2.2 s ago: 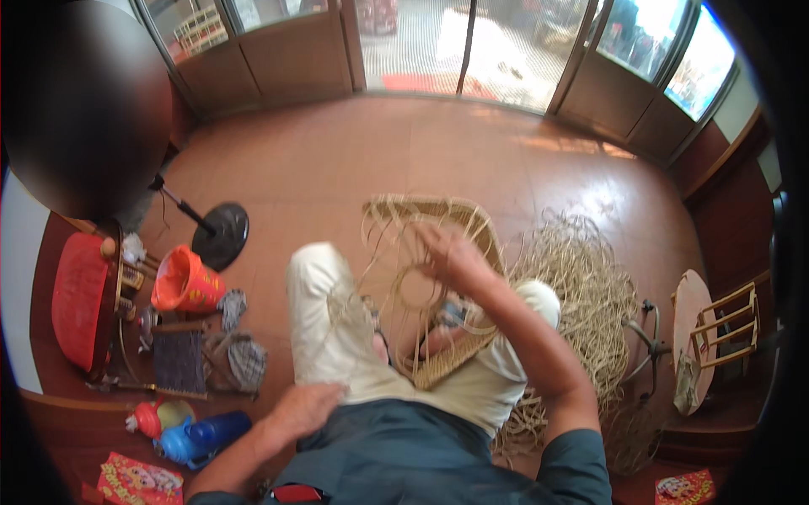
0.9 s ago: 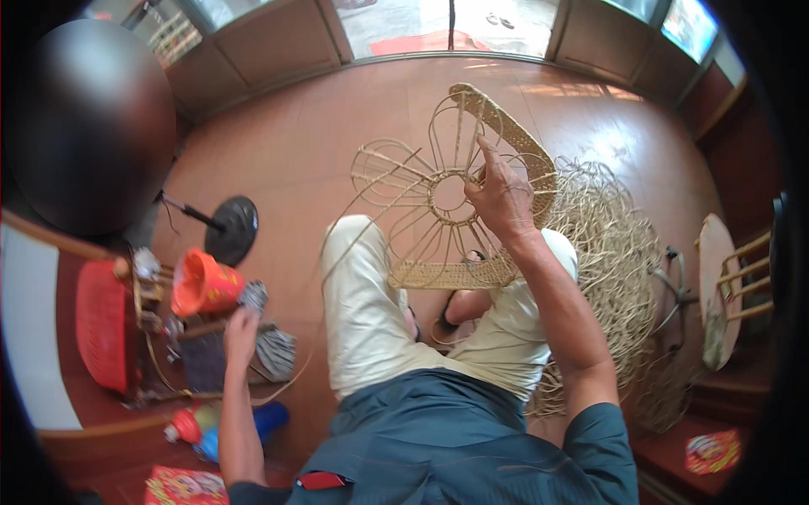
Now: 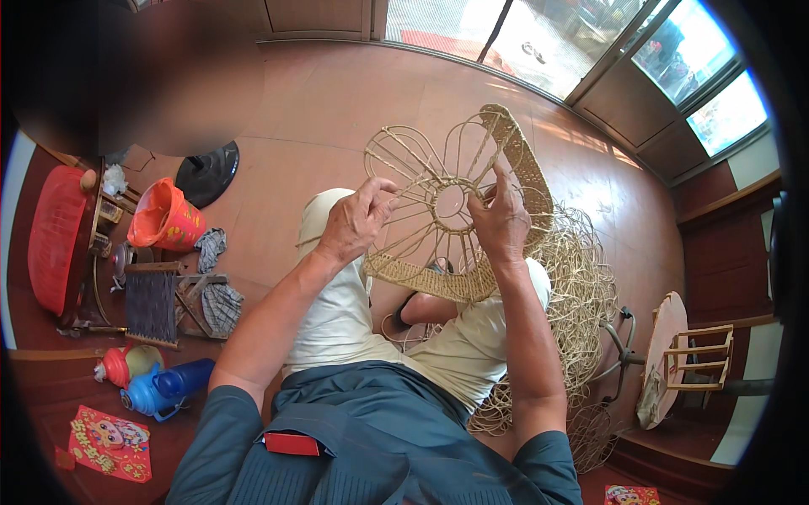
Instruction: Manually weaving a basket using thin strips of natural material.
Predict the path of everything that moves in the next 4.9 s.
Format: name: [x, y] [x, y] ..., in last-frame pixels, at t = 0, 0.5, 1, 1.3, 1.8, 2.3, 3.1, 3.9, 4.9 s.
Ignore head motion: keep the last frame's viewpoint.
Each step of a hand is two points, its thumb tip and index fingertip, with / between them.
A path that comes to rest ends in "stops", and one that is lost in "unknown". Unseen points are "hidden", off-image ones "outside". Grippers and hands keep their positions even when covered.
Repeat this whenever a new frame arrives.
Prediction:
partly woven wicker basket frame: [453, 202] [445, 207] [443, 204] [450, 206] [450, 201] [446, 197] [411, 252] [419, 256] [417, 255]
long thin weaving strand: [404, 193] [317, 254] [308, 244] [383, 213] [391, 186] [323, 206] [416, 212] [405, 220] [439, 185]
left hand: [390, 199]/[384, 186] [418, 260]/[420, 254] [246, 254]/[247, 251] [365, 211]/[359, 191] [374, 206]/[370, 206] [302, 176]/[293, 155] [424, 163]/[407, 177] [396, 217]/[389, 213] [456, 172]/[450, 163]
right hand: [471, 197]/[494, 160] [463, 199]/[481, 166] [462, 199]/[478, 170] [469, 200]/[489, 169] [471, 199]/[492, 169] [465, 197]/[488, 172] [415, 271]/[430, 252] [434, 251]/[436, 222] [436, 263]/[435, 218]

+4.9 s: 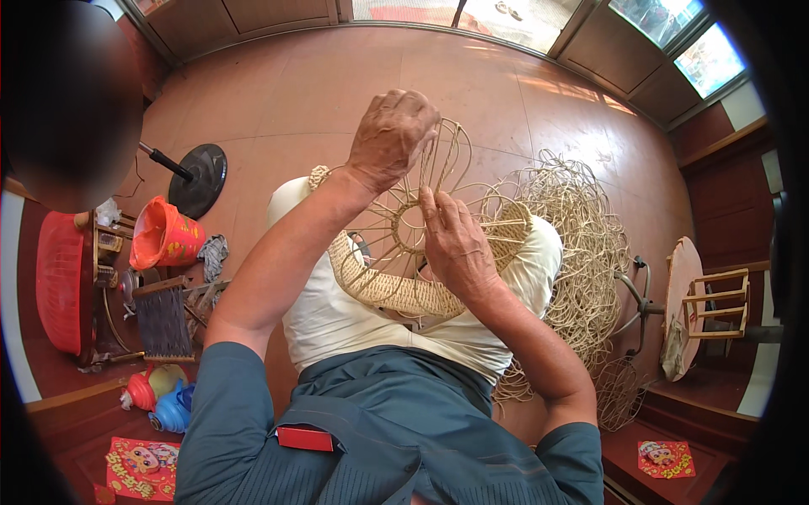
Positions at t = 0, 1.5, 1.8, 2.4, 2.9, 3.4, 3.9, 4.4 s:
long thin weaving strand: [427, 151] [357, 200] [370, 225] [280, 154] [380, 174] [397, 151] [381, 177] [364, 233]
left hand: [442, 136]/[435, 128] [324, 215]/[327, 199] [336, 239]/[340, 221] [223, 134]/[225, 136] [361, 190]/[369, 179] [378, 185]/[392, 174] [368, 224]/[382, 209] [339, 267]/[353, 245]
right hand: [437, 232]/[429, 186] [432, 219]/[415, 192] [441, 210]/[430, 187] [435, 224]/[406, 196] [434, 222]/[404, 190] [435, 223]/[405, 191] [432, 222]/[404, 193] [400, 213]/[409, 169]

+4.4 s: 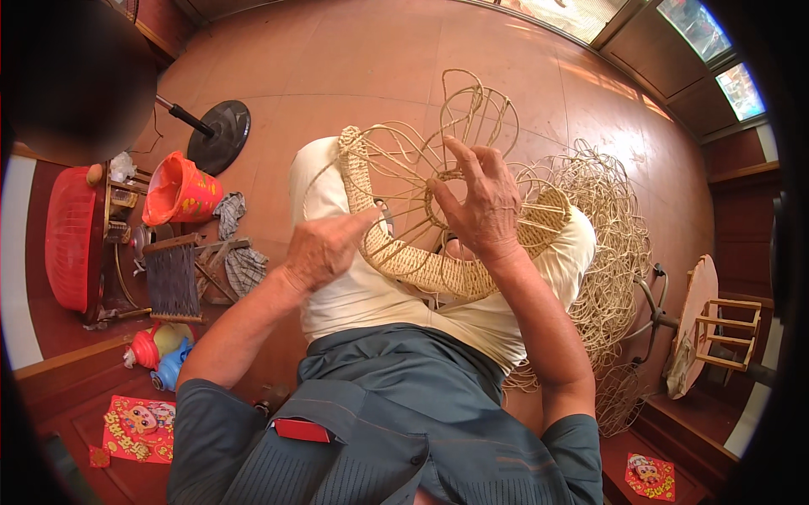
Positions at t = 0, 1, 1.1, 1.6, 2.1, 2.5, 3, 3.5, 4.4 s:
long thin weaving strand: [392, 202] [376, 146] [375, 146] [371, 141] [417, 229] [334, 232] [272, 227] [227, 246] [329, 189]
left hand: [362, 235]/[379, 213] [370, 176]/[380, 163] [369, 176]/[378, 164] [377, 186]/[388, 176] [411, 256]/[423, 240] [321, 288]/[322, 273] [204, 288]/[202, 284] [139, 314]/[141, 313] [378, 248]/[378, 229]
right hand: [433, 184]/[448, 139] [431, 180]/[449, 132] [431, 180]/[451, 133] [431, 180]/[450, 133] [427, 199]/[449, 131] [427, 199]/[447, 131] [422, 196]/[446, 132] [421, 195]/[452, 132] [428, 199]/[448, 160]

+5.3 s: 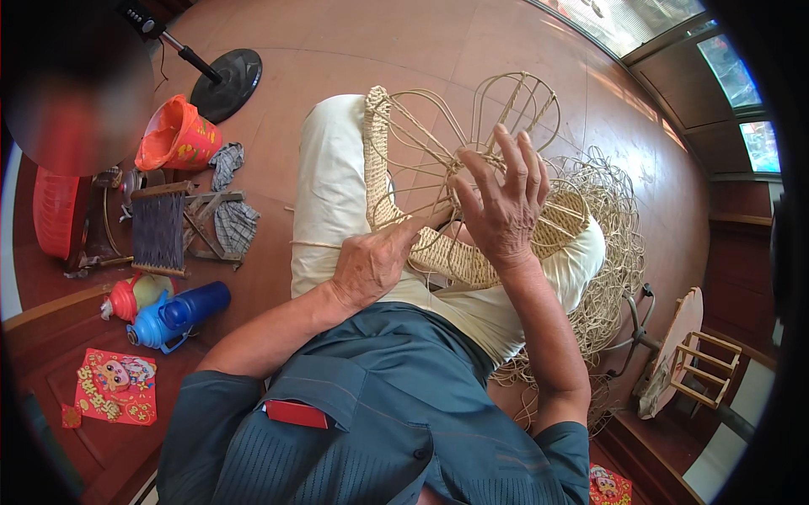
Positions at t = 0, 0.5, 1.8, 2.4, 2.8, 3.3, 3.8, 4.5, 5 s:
long thin weaving strand: [322, 245] [323, 250] [316, 206] [341, 202] [346, 200] [345, 199] [343, 200] [351, 196] [349, 192]
left hand: [411, 237]/[419, 220] [405, 240]/[419, 226] [393, 198]/[391, 190] [456, 249]/[455, 246] [406, 241]/[412, 236] [401, 239]/[404, 232] [410, 232]/[406, 232] [468, 242]/[462, 239] [492, 251]/[492, 243]
right hand: [458, 177]/[470, 149] [468, 177]/[460, 165] unknown

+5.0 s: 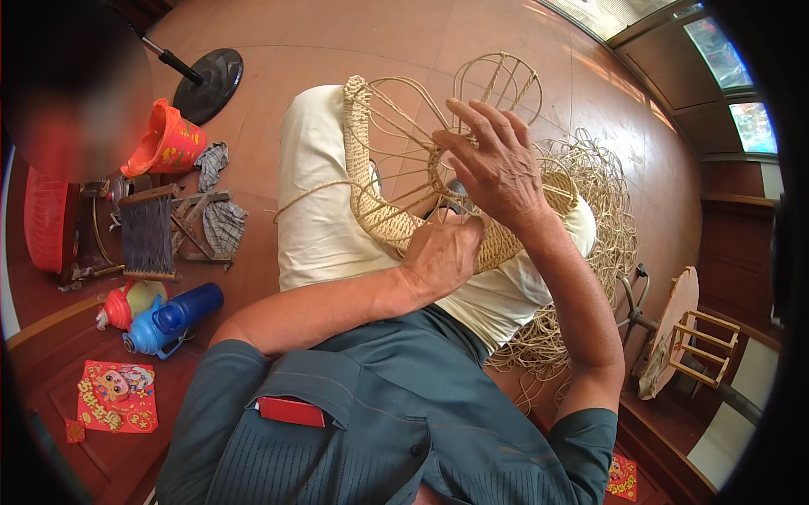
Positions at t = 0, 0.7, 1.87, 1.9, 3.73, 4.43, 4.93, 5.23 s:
partly woven wicker basket frame: [456, 168] [462, 152] [498, 124] [496, 127] [473, 149] [468, 146] [476, 154] [481, 157]
long thin weaving strand: [331, 184] [319, 165] [324, 41] [325, 43] [222, 161] [231, 143] [255, 138] [419, 145]
left hand: [480, 236]/[479, 228] [455, 244]/[461, 235] [263, 96]/[223, 66] [266, 97]/[224, 65] [136, 194]/[136, 184] [107, 175]/[126, 182] [221, 155]/[219, 141] [397, 158]/[401, 129]
right hand: [464, 154]/[442, 134] [452, 124]/[421, 84] [536, 109]/[563, 65] [532, 115]/[560, 74] [490, 179]/[535, 164] [498, 171]/[535, 165] [504, 191]/[539, 172] [516, 182]/[530, 150]

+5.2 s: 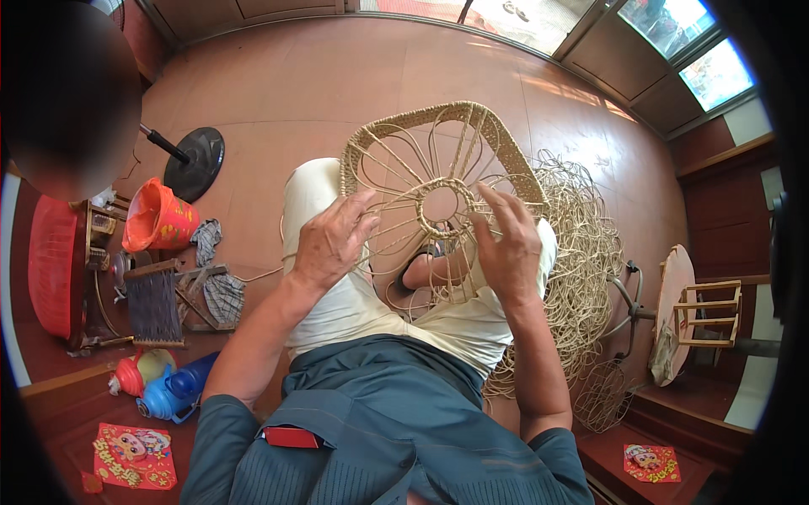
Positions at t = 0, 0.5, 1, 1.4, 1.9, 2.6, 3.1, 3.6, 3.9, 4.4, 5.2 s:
long thin weaving strand: [386, 202] [391, 164] [417, 148] [423, 150] [417, 178] [423, 162] [406, 204] [343, 176] [342, 147] [379, 149] [323, 135]
left hand: [369, 217]/[368, 191] [366, 157]/[359, 155] [403, 126]/[410, 120] [403, 143]/[416, 139] [396, 174]/[407, 164] [404, 159]/[416, 150] [390, 228]/[401, 213] [344, 239]/[360, 220] [302, 182]/[305, 175] [348, 137]/[355, 122] [373, 184]/[383, 178]
right hand: [475, 216]/[482, 185] [445, 207]/[439, 173] [447, 201]/[438, 169] [446, 201]/[438, 171] [448, 197]/[439, 168] [449, 199]/[438, 170] [448, 198]/[441, 171] [423, 187]/[436, 152] stops

